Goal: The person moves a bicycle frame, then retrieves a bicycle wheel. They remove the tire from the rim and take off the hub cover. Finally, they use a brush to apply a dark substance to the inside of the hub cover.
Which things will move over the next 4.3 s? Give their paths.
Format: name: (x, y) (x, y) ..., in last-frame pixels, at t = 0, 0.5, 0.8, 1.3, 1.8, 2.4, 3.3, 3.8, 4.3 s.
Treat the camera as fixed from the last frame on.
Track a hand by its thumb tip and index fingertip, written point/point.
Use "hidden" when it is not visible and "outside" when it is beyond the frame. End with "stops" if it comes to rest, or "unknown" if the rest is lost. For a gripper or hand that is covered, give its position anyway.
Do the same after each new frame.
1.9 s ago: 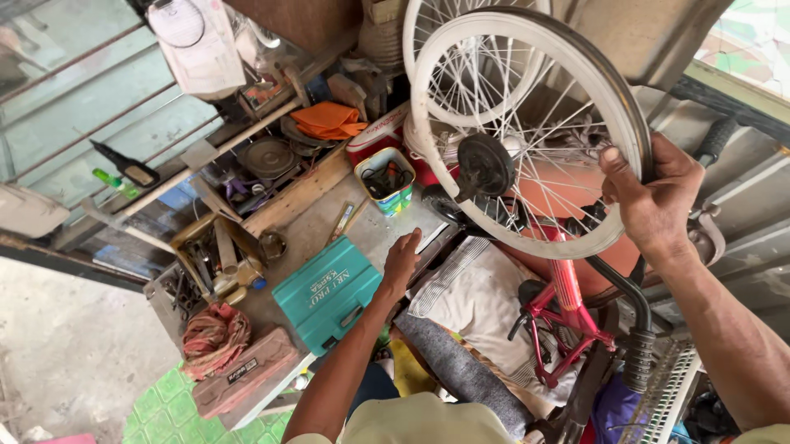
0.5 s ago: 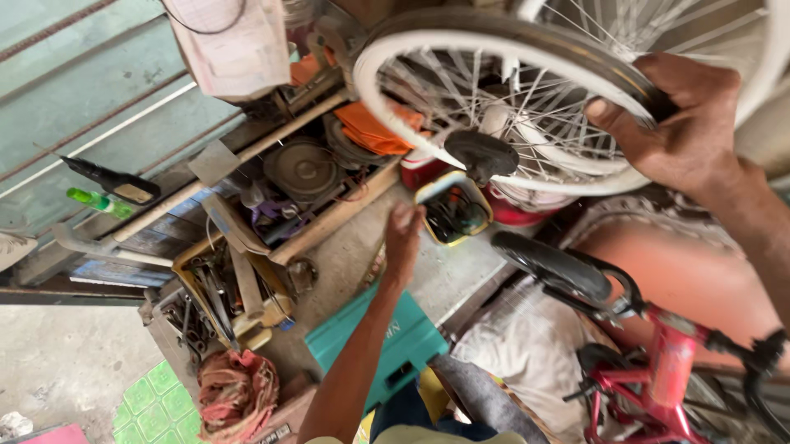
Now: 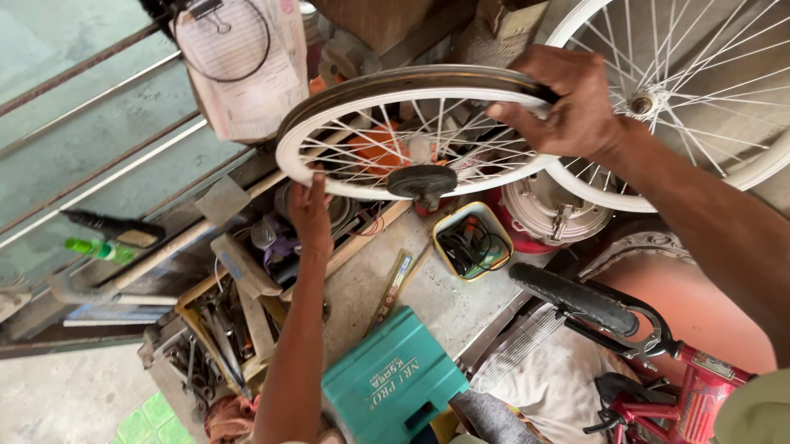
white spoked wheel with black hub cover: (417, 138) (374, 97) (374, 82) (373, 70) (357, 79) (477, 119) (682, 119) (684, 131) (696, 139)
left hand: (322, 177)/(313, 166) (283, 177)/(271, 172) (299, 144)/(287, 140) (299, 116)/(285, 114) (295, 125)/(282, 119) (375, 168)/(356, 146) (582, 37)/(576, 11) (591, 42)/(589, 18) (617, 56)/(616, 18)
right hand: (494, 108)/(514, 96) (461, 16)/outside outside outside (449, 56)/(467, 17) (564, 77)/(566, 72) outside outside outside/(779, 229)

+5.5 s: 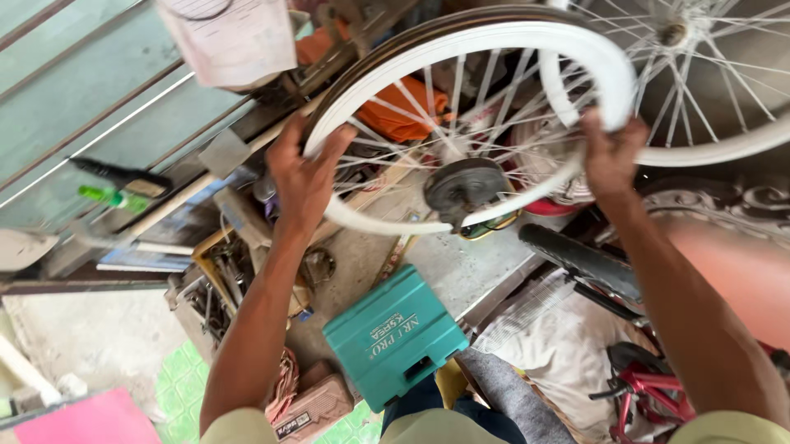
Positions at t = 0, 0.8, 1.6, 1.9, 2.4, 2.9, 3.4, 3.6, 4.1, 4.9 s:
white spoked wheel with black hub cover: (467, 123) (365, 200) (371, 196) (373, 197) (369, 195) (367, 191) (366, 192) (370, 187) (389, 161) (386, 165)
yellow-rimmed tub of cables: (489, 220) (475, 193) (493, 208) (493, 210) (485, 212) stops
red and white chain guard: (482, 121) (482, 121) (482, 121) (482, 121) (482, 121) (497, 117) (501, 117) (500, 118) (496, 122) (493, 125)
left hand: (345, 128)/(333, 120) (330, 206)/(309, 225) (342, 193)/(312, 215) (343, 199)/(320, 219) (335, 198)/(301, 216) (332, 202)/(304, 219) (334, 198)/(309, 214) (340, 193)/(315, 211) (372, 145)/(350, 162) (395, 262)/(377, 251)
right hand: (592, 115)/(608, 107) (455, 226)/(480, 216) (486, 255)/(493, 250) (482, 266)/(494, 246) (454, 172)/(453, 134) (440, 161)/(447, 126) (458, 165)/(469, 121) (461, 164)/(469, 128) (470, 171)/(474, 125) (432, 283)/(425, 265)

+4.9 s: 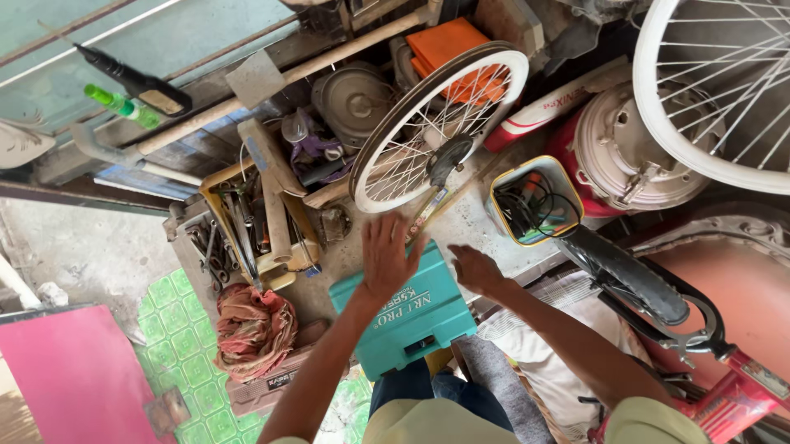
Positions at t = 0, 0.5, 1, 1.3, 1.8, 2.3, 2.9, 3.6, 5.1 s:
long flat yellow printed packet: (427, 212) (415, 223) (413, 232) (415, 233) (430, 227) (567, 203) (589, 199) hidden (604, 197)
thin flexible tan strip: (454, 199) (454, 199) (454, 199) (454, 199) (454, 199) (454, 199) (454, 199) (465, 189) (503, 212)
teal plastic tool case: (402, 310) (402, 306) (402, 305) (400, 305) (397, 303) (400, 299) (402, 291) stops
left hand: (424, 236)/(406, 220) (433, 310)/(410, 257) (439, 357)/(460, 290) (432, 330)/(466, 297) (436, 337)/(462, 296) (450, 315)/(453, 273) (438, 229)/(422, 220) (431, 219)/(427, 211) (435, 219)/(436, 189)
right hand: (450, 262)/(445, 242) (436, 225)/(410, 207) (430, 213)/(420, 201) (437, 224)/(431, 218) (461, 231)/(456, 225) (633, 228)/(631, 219) (622, 206)/(623, 204) (591, 205)/(592, 201) (496, 222)/(495, 191)

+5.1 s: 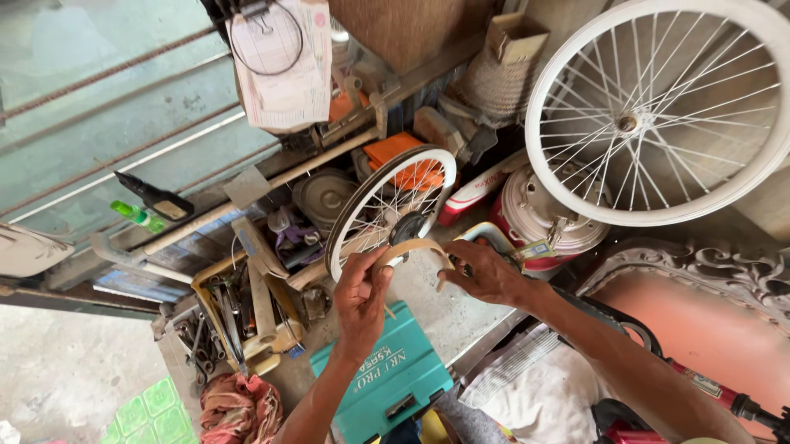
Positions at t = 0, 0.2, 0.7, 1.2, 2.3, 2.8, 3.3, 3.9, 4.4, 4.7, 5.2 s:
thin flexible tan strip: (416, 243) (424, 223) (426, 11) outside outside outside outside hidden hidden hidden hidden
left hand: (388, 271)/(387, 249) (389, 253)/(386, 230) (303, 96)/(296, 75) outside outside outside outside (358, 124)/(343, 134) (403, 282)/(401, 271) (406, 359)/(390, 334) (405, 408)/(376, 361)
right hand: (443, 275)/(439, 251) (471, 231)/(459, 219) outside outside outside outside (456, 32)/outside (516, 112)/(515, 112) (516, 288)/(515, 283) (507, 345)/(505, 338) (512, 386)/(508, 378)

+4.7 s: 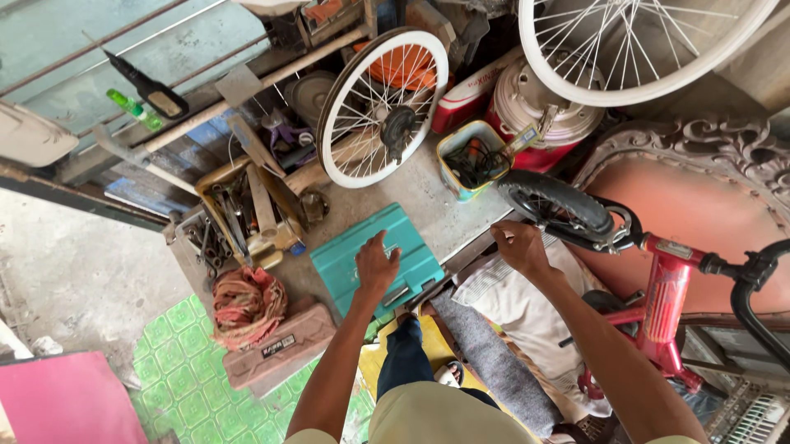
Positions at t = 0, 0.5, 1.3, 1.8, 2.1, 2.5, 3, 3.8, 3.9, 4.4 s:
white spoked wheel with black hub cover: (383, 109) (383, 109) (383, 109) (391, 108) (392, 108) (390, 119) (379, 124) (361, 130) (357, 132) (334, 192)
left hand: (400, 248)/(385, 226) (399, 292)/(372, 254) (370, 170)/(361, 152) (366, 81)/(352, 59) (363, 85)/(359, 71) (379, 103)/(368, 102) (361, 113)/(351, 125) (313, 122)/(302, 140) (310, 127)/(300, 146) (269, 225)/(266, 227)
right hand: (493, 227)/(492, 223) (497, 265)/(494, 260) (414, 163)/(413, 166) (409, 130)/(407, 141) (408, 137)/(410, 142) (409, 145)/(411, 148) (398, 153)/(400, 155) (400, 158)/(399, 173) (398, 162)/(397, 176) (378, 220)/(382, 223)

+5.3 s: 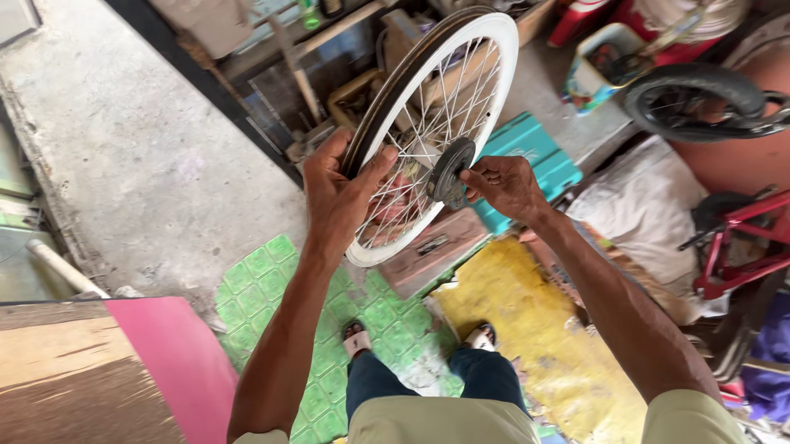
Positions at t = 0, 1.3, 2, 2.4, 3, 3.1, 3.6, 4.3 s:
white spoked wheel with black hub cover: (428, 136) (208, 223) (130, 196) (105, 167) (124, 143) (128, 148) (130, 172) (130, 121)
crumpled red rag: (389, 207) (414, 184) (371, 222) stops
left hand: (393, 148)/(383, 151) (187, 226)/(179, 236) (124, 194)/(118, 198) (103, 158)/(97, 166) (101, 132)/(95, 139) (105, 139)/(98, 143) (120, 156)/(117, 157) (138, 105)/(130, 105)
right hand: (464, 176)/(467, 184) (425, 161)/(428, 174) (357, 194)/(364, 183) (221, 196)/(234, 196) (174, 155)/(178, 170) (174, 162)/(178, 177) (165, 185)/(172, 201) (278, 161)/(282, 168)

